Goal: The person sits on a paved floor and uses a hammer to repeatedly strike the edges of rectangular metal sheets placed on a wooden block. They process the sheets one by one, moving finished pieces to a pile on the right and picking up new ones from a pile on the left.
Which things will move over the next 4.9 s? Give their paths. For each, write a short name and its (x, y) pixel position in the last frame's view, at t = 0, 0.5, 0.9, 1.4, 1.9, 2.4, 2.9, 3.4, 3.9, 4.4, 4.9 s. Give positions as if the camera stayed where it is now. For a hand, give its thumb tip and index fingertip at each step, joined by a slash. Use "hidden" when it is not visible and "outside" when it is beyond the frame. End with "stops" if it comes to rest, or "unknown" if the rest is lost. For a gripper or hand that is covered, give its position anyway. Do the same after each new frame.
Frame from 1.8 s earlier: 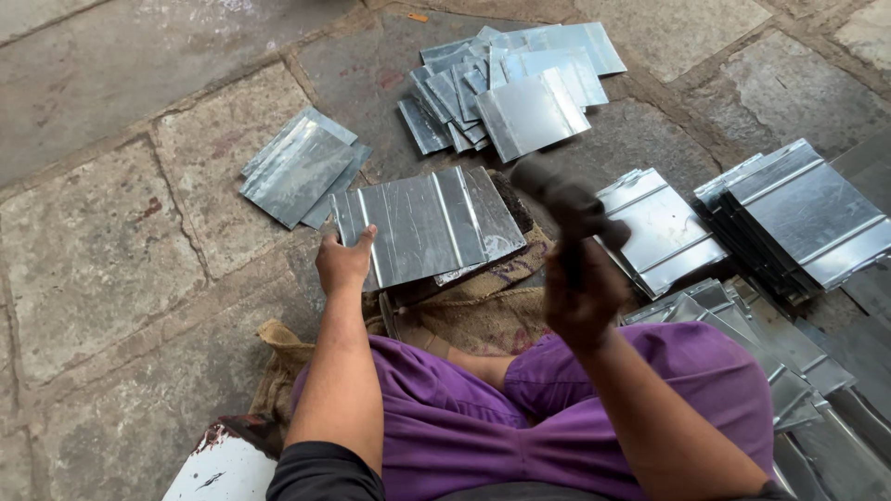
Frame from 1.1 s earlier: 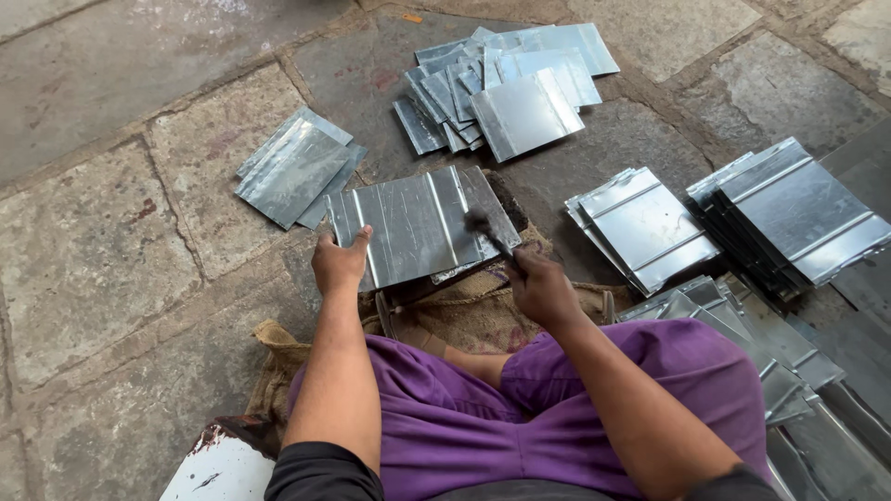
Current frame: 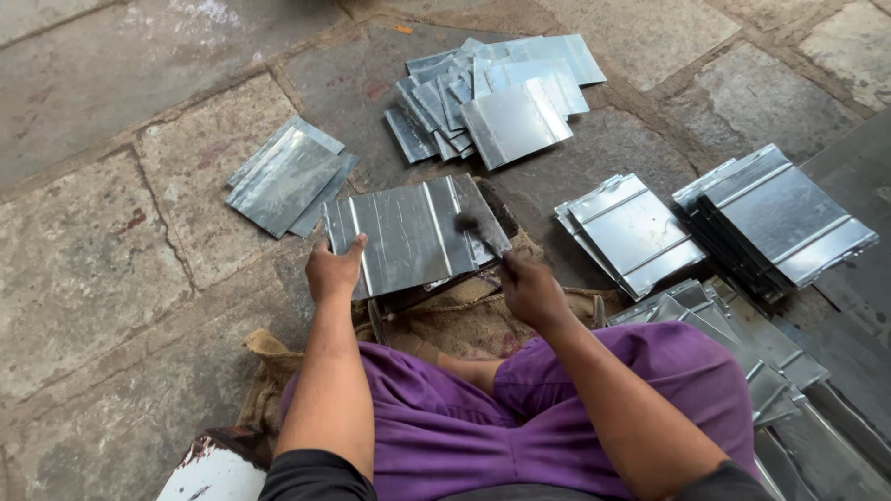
dark claw hammer: (487, 245) (527, 240) (597, 193) (550, 183) (519, 194) (489, 234) (490, 245) (492, 238) (526, 224) (578, 210) (564, 171)
left hand: (364, 239)/(336, 251) (362, 237)/(328, 248) (363, 238)/(329, 248) (365, 240)/(335, 252) (365, 238)/(320, 235) stops
right hand: (497, 268)/(495, 257) (516, 258)/(522, 241) (562, 242)/(577, 215) (549, 234)/(552, 216) (528, 235)/(531, 230) (502, 259)/(505, 248) (500, 268)/(505, 252) (506, 261)/(506, 248) (520, 252)/(521, 237) (549, 241)/(557, 217) (551, 229)/(556, 211)

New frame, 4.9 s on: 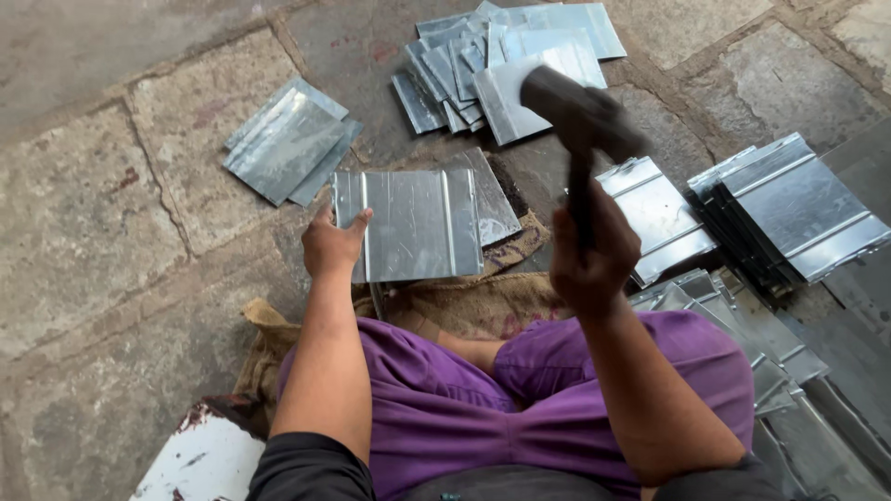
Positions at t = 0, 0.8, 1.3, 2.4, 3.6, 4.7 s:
dark claw hammer: (582, 150) (496, 212) (536, 190) (541, 186) (496, 195) (494, 210)
ribbed rectangular metal sheet: (408, 225) (408, 229) (408, 233) (408, 240) (407, 236) (387, 206)
left hand: (373, 214)/(327, 209) (367, 215)/(327, 212) (364, 214)/(327, 211) (363, 221)/(327, 216) (363, 221)/(330, 220) (337, 210)/(326, 218)
right hand: (564, 212)/(570, 193) (513, 236)/(514, 222) (528, 222)/(530, 207) (530, 218)/(534, 205) (507, 226)/(513, 213) (510, 233)/(510, 222)

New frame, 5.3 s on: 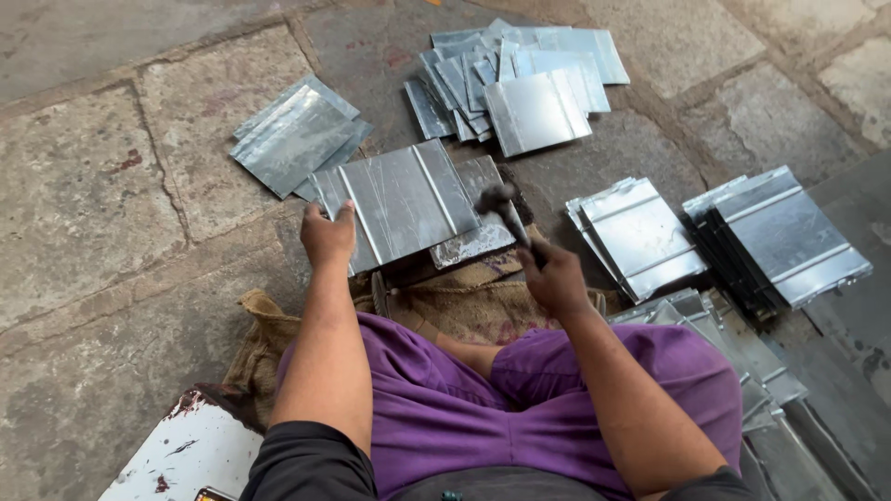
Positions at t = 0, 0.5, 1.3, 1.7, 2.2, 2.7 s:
dark claw hammer: (511, 223) (525, 236) (715, 217) (497, 249) (771, 349) (872, 299)
right hand: (521, 257)/(525, 249) (521, 254)/(523, 261) (723, 290)/(635, 267) (523, 258)/(516, 277) (694, 309)/(644, 266) (760, 249)/(718, 245)

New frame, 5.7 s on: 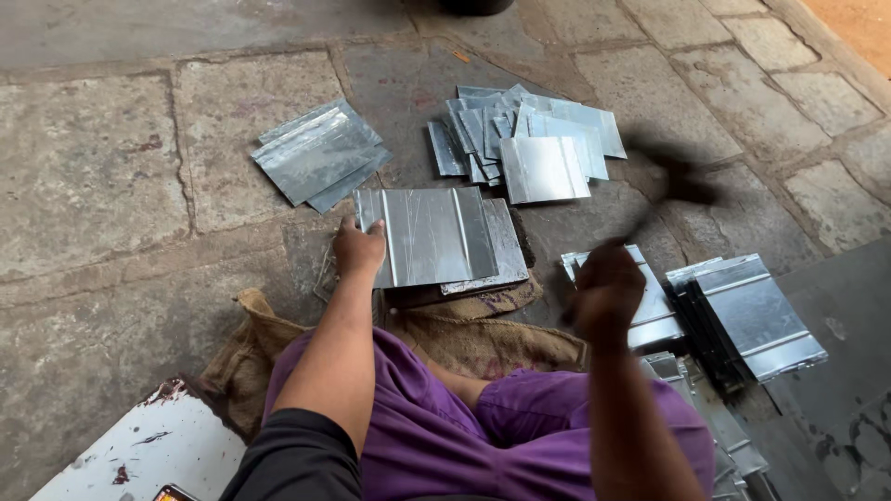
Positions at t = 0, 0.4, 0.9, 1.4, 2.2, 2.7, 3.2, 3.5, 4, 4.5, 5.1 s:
dark claw hammer: (646, 216) (495, 278) (703, 364) (754, 324) (637, 334) (759, 344) (644, 215) (536, 279) (744, 409) (687, 265) (575, 223)
right hand: (600, 265)/(593, 273) (522, 302)/(510, 302) (632, 326)/(604, 307) (688, 323)/(656, 296) (583, 323)/(564, 312) (654, 327)/(630, 300) (609, 276)/(600, 268) (530, 299)/(525, 303) (661, 361)/(649, 314) (612, 299)/(600, 294) (572, 276)/(564, 286)

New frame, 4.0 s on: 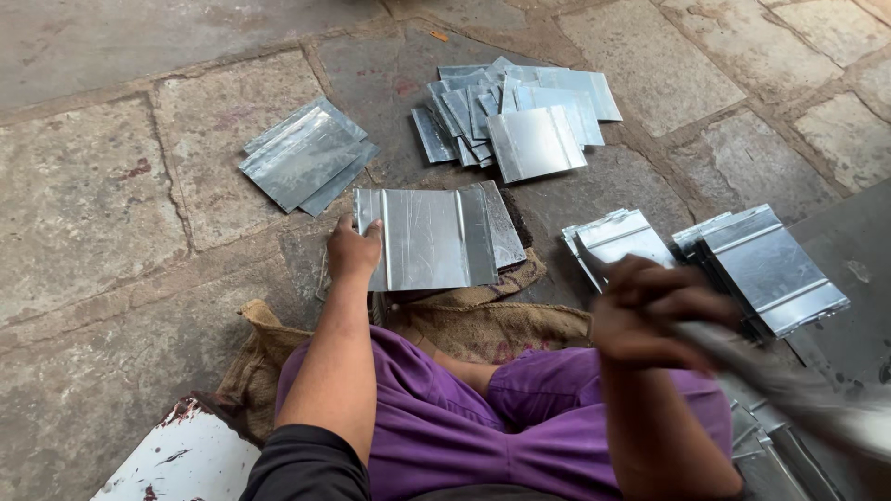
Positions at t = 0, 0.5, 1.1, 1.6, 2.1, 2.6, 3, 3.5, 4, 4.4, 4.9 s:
dark claw hammer: (752, 376) (680, 232) (561, 200) (504, 239) (559, 265) (783, 310) (581, 185) (500, 228) (533, 242) (728, 161) (555, 174)
right hand: (662, 335)/(646, 287) (604, 276)/(593, 272) (565, 256)/(558, 267) (516, 273)/(511, 282) (548, 296)/(549, 286) (641, 283)/(629, 268) (581, 257)/(587, 227) (517, 270)/(514, 263) (568, 271)/(578, 274) (639, 240)/(632, 231) (558, 228)/(554, 231)

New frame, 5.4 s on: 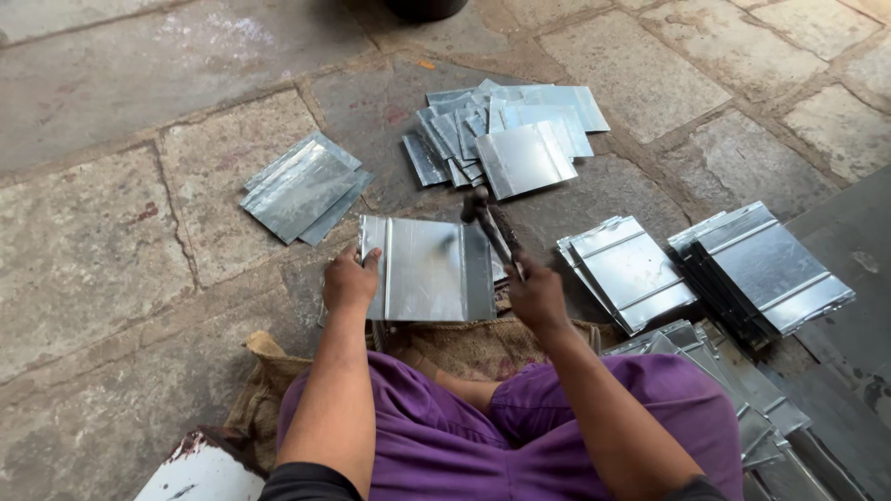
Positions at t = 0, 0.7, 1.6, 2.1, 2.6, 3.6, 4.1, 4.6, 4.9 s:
dark claw hammer: (494, 234) (509, 220) (489, 248) (529, 243) (554, 259) (504, 280) (576, 229) (507, 261) (539, 271)
ribbed rectangular metal sheet: (425, 269) (428, 274) (425, 275) (426, 272) (434, 241) (382, 241) (402, 247) (406, 241) (411, 247)
left hand: (380, 249)/(357, 248) (381, 254)/(355, 252) (379, 253)/(364, 261) (370, 255)/(365, 264) (391, 265)/(391, 257) (323, 255)/(323, 258) (371, 251)/(335, 259) (374, 248)/(346, 255) (381, 250)/(345, 250)
right hand: (513, 274)/(514, 261) (525, 252)/(532, 236) (513, 284)/(518, 271) (539, 274)/(530, 284) (550, 282)/(543, 289) (507, 304)/(516, 293) (568, 279)/(571, 263) (510, 290)/(512, 277) (526, 285)/(529, 266)

